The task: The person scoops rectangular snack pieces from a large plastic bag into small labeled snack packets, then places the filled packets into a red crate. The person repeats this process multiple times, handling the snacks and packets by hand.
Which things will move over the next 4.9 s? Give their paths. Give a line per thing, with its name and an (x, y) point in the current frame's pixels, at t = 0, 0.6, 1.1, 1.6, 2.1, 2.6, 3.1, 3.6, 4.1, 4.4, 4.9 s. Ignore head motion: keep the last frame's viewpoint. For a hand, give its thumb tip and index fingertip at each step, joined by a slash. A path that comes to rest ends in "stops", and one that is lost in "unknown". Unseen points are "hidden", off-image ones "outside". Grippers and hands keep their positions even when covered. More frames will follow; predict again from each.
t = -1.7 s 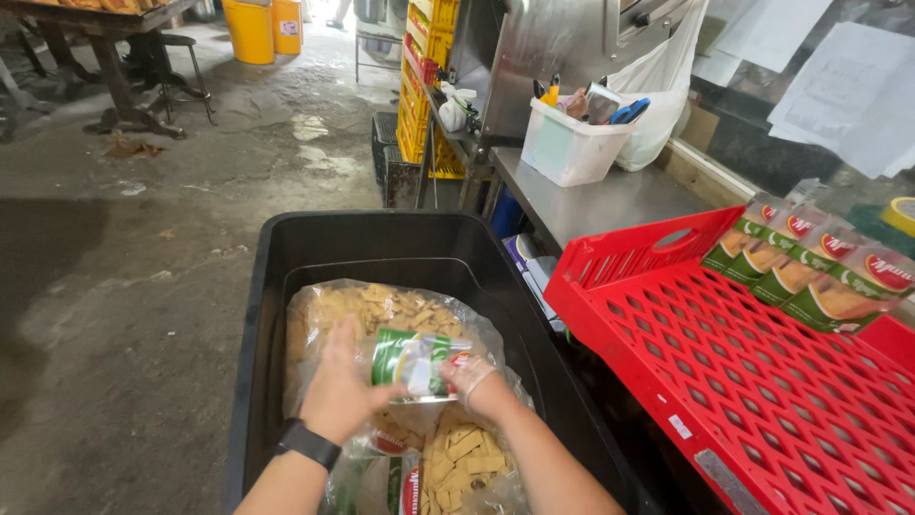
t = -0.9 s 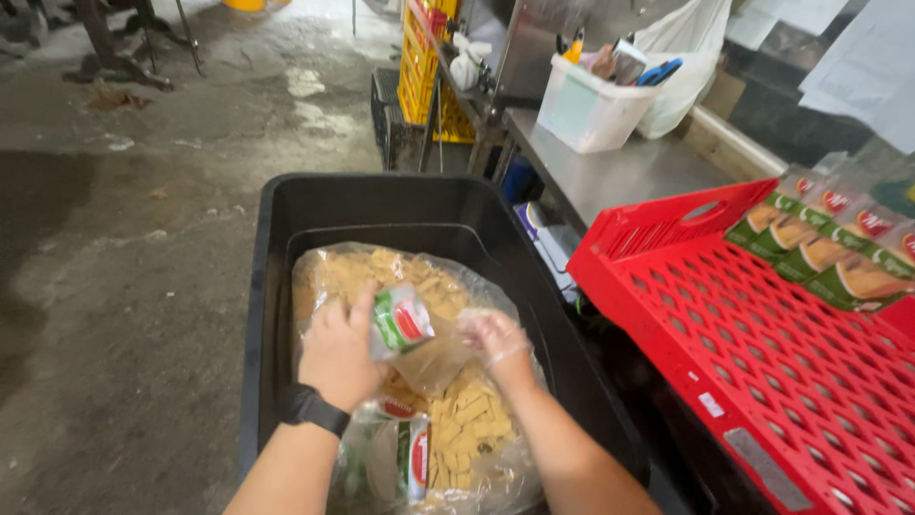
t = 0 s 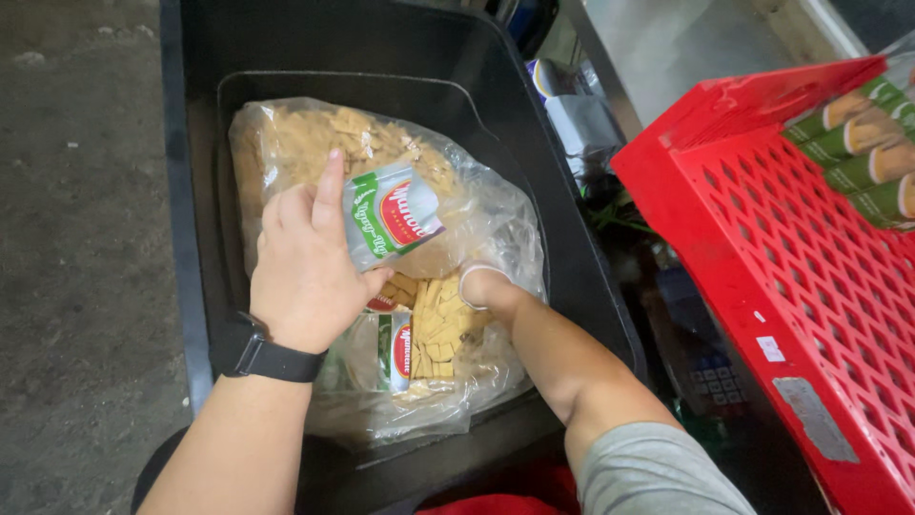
right hand: (471, 290)/(463, 280) (473, 300)/(471, 280) (469, 322)/(479, 300) (432, 309)/(433, 287) (456, 303)/(453, 294) (448, 304)/(445, 290) (420, 321)/(417, 322) (441, 300)/(438, 297) (431, 327)/(422, 321) (439, 337)/(431, 334) (461, 315)/(454, 309)

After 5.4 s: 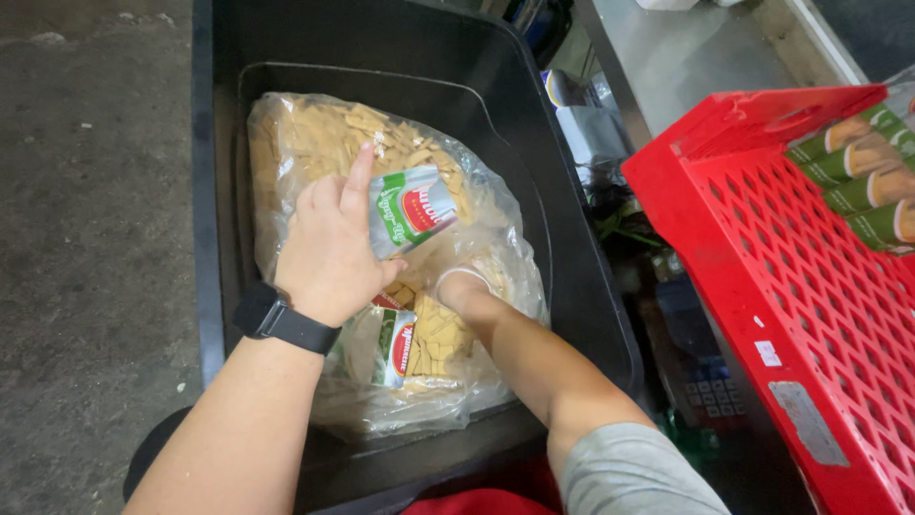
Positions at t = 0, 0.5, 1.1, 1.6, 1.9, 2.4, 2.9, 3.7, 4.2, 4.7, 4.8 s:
green and clear snack packet: (387, 216) (386, 217) (387, 220) (390, 221) (389, 219) (385, 216) (384, 218) (387, 219) (382, 223) (400, 251) (402, 246)
handful of rectangular snack pieces: hidden hidden hidden hidden hidden hidden hidden (453, 324) (458, 299) (464, 250) (460, 259)
left hand: (399, 269)/(362, 143) (398, 271)/(358, 145) (398, 273)/(361, 145) (399, 274)/(364, 147) (399, 273)/(362, 144) (397, 269)/(356, 140) (397, 269)/(355, 141) (398, 269)/(359, 140) (382, 275)/(358, 151) (384, 291)/(385, 171) (384, 289)/(381, 170)
right hand: (427, 272)/(432, 243) (486, 291)/(475, 273) (458, 304)/(464, 294) (445, 296)/(449, 260) (452, 299)/(462, 290) (454, 332)/(452, 294) (467, 334)/(446, 309) (453, 347)/(451, 322) (470, 311)/(457, 293) (467, 268)/(459, 240) (468, 277)/(467, 241)

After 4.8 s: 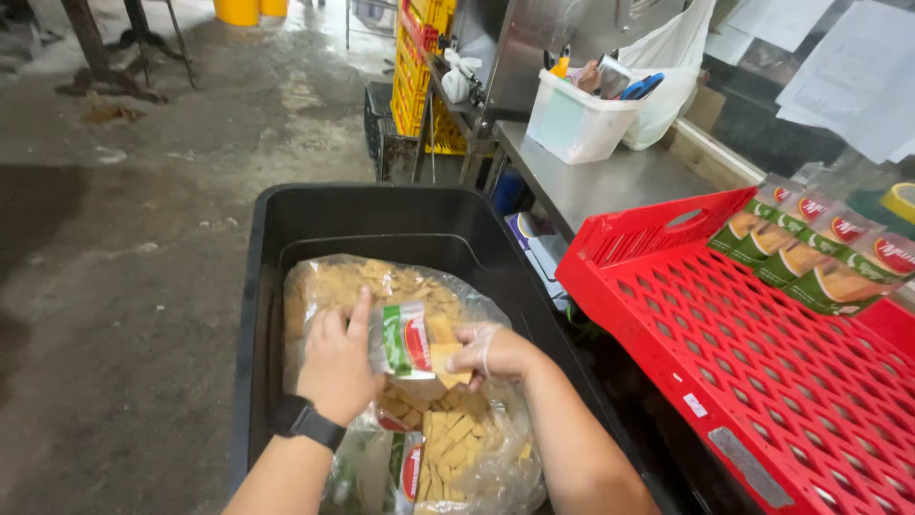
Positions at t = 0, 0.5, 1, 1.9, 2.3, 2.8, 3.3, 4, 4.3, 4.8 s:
green and clear snack packet: (389, 340) (405, 355) (399, 357) (405, 354) (405, 354) (403, 349) (414, 358) (413, 357) (413, 353) (361, 305)
handful of rectangular snack pieces: (445, 352) (409, 355) (404, 358) (407, 355) (405, 357) (400, 353) (413, 361) (411, 362) (412, 359) (368, 312)
left hand: (378, 378)/(369, 287) (373, 356)/(365, 296) (339, 333)/(331, 293) (367, 330)/(395, 323) (365, 326)/(395, 323) (359, 325)/(390, 326) (379, 333)/(405, 332) (377, 338)/(403, 338) (373, 330)/(402, 328) (322, 304)/(356, 288)
right hand: (450, 365)/(451, 338) (444, 366)/(430, 339) (447, 353)/(429, 333) (442, 363)/(436, 342) (443, 369)/(443, 354) (447, 376)/(437, 362) (443, 361)/(433, 337) (460, 347)/(456, 342) (459, 345)/(448, 335) (459, 424)/(459, 418)

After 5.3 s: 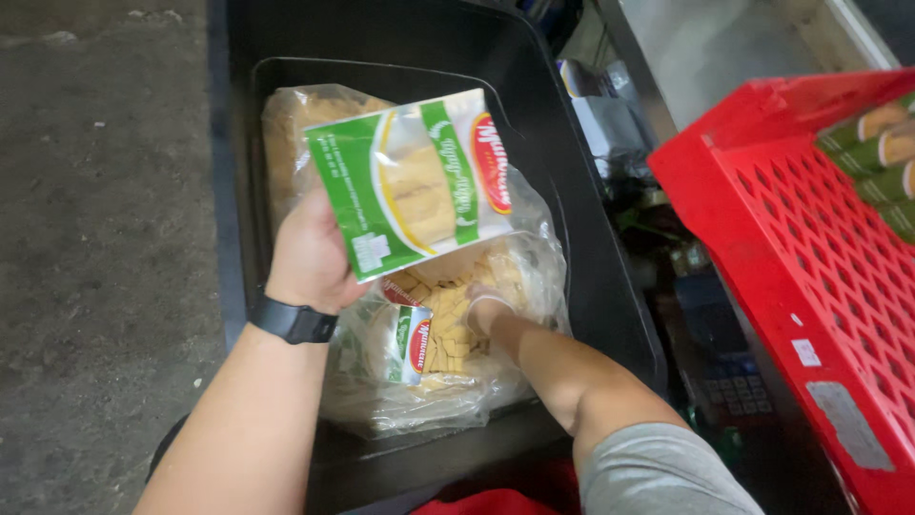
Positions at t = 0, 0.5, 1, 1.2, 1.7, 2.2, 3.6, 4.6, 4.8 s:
green and clear snack packet: (410, 183) (421, 182) (402, 177) (398, 175) (404, 186) (393, 192) (434, 251) (444, 250) (443, 248)
handful of rectangular snack pieces: (420, 196) (427, 195) (411, 188) (407, 186) (412, 199) (399, 205) (436, 259) (445, 264) (444, 262)
handful of rectangular snack pieces: hidden hidden hidden hidden (461, 313) (491, 221) (475, 247) (461, 234) (457, 231)
left hand: (346, 167)/(392, 156) (347, 163)/(393, 149) (336, 154)/(381, 136) (330, 152)/(380, 137) (334, 163)/(385, 145) (331, 170)/(379, 159) (384, 198)/(427, 209) (423, 246)/(427, 207) (432, 259)/(431, 211)
right hand: (465, 321)/(471, 296) (450, 321)/(461, 307) (497, 273)/(490, 264) (485, 291)/(475, 286) (463, 323)/(473, 316) (503, 234)/(505, 225) (481, 260)/(477, 220) (490, 248)/(479, 221) (486, 253)/(478, 220)

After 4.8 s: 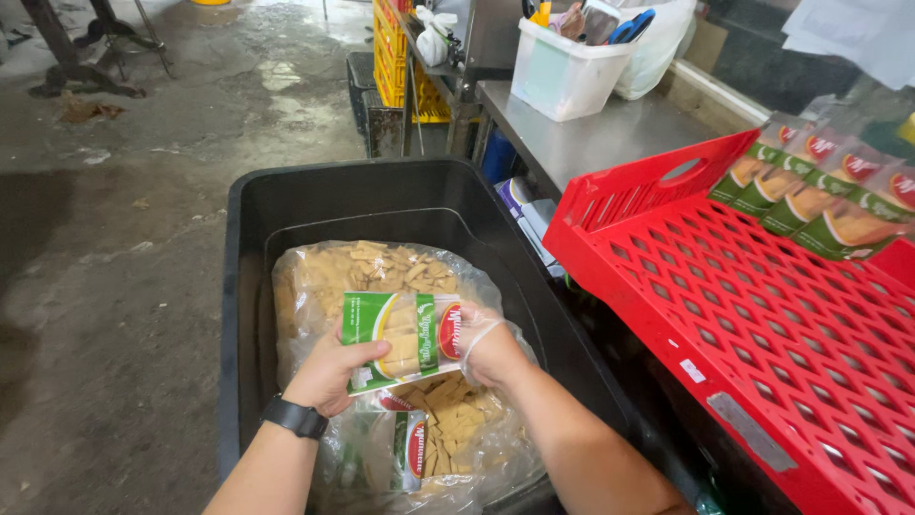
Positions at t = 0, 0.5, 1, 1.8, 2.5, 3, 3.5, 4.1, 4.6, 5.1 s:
green and clear snack packet: (403, 338) (407, 340) (393, 303) (782, 266) (912, 229) (850, 246) stops
green and clear snack packet: (385, 449) (385, 449) (385, 449) (385, 449) (385, 449) (385, 449) (385, 449) (381, 441) (389, 432) (409, 438)
handful of rectangular snack pieces: (399, 348) (402, 351) (393, 321) (763, 280) (896, 244) hidden hidden hidden hidden hidden
handful of rectangular snack pieces: (409, 322) (410, 326) (391, 298) (771, 262) (907, 233) hidden hidden hidden hidden hidden
left hand: (386, 346)/(386, 310) (393, 351)/(393, 311) (377, 345)/(372, 297) (395, 359)/(359, 308) (362, 367)/(333, 314) (374, 331)/(326, 293) (375, 390)/(379, 388) (432, 479)/(434, 462) (437, 465)/(427, 465) (414, 403)/(407, 402)
right hand: (439, 336)/(429, 311) (442, 337)/(429, 326) (426, 291)/(425, 279) (824, 255)/(829, 246) outside (814, 266)/(838, 265) unknown

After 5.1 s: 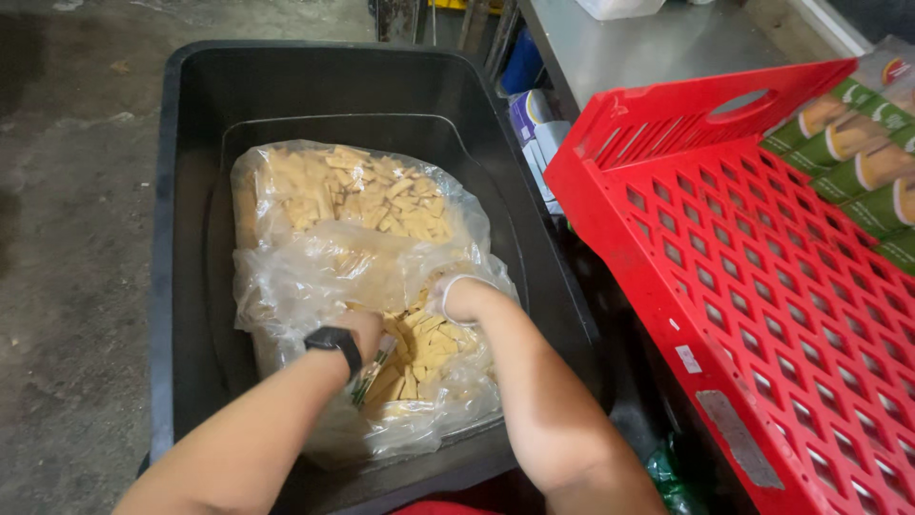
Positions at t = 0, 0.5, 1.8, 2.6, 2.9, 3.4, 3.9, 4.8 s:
green and clear snack packet: (372, 366) (286, 192) (226, 180) (255, 172) (261, 185) (319, 253) (335, 264) (374, 256)
left hand: (381, 332)/(374, 330) (301, 228)/(310, 225) (280, 221)/(287, 221) (291, 224)/(299, 222) (298, 228)/(313, 221) (341, 257)/(336, 207) (343, 260)/(333, 204) (327, 249)/(317, 250)
right hand: (432, 310)/(434, 298) (454, 275)/(492, 226) (403, 286)/(406, 291) (398, 270)/(422, 271) (402, 292)/(416, 291) (408, 246)/(414, 239) (367, 267)/(361, 260) (401, 245)/(397, 241)

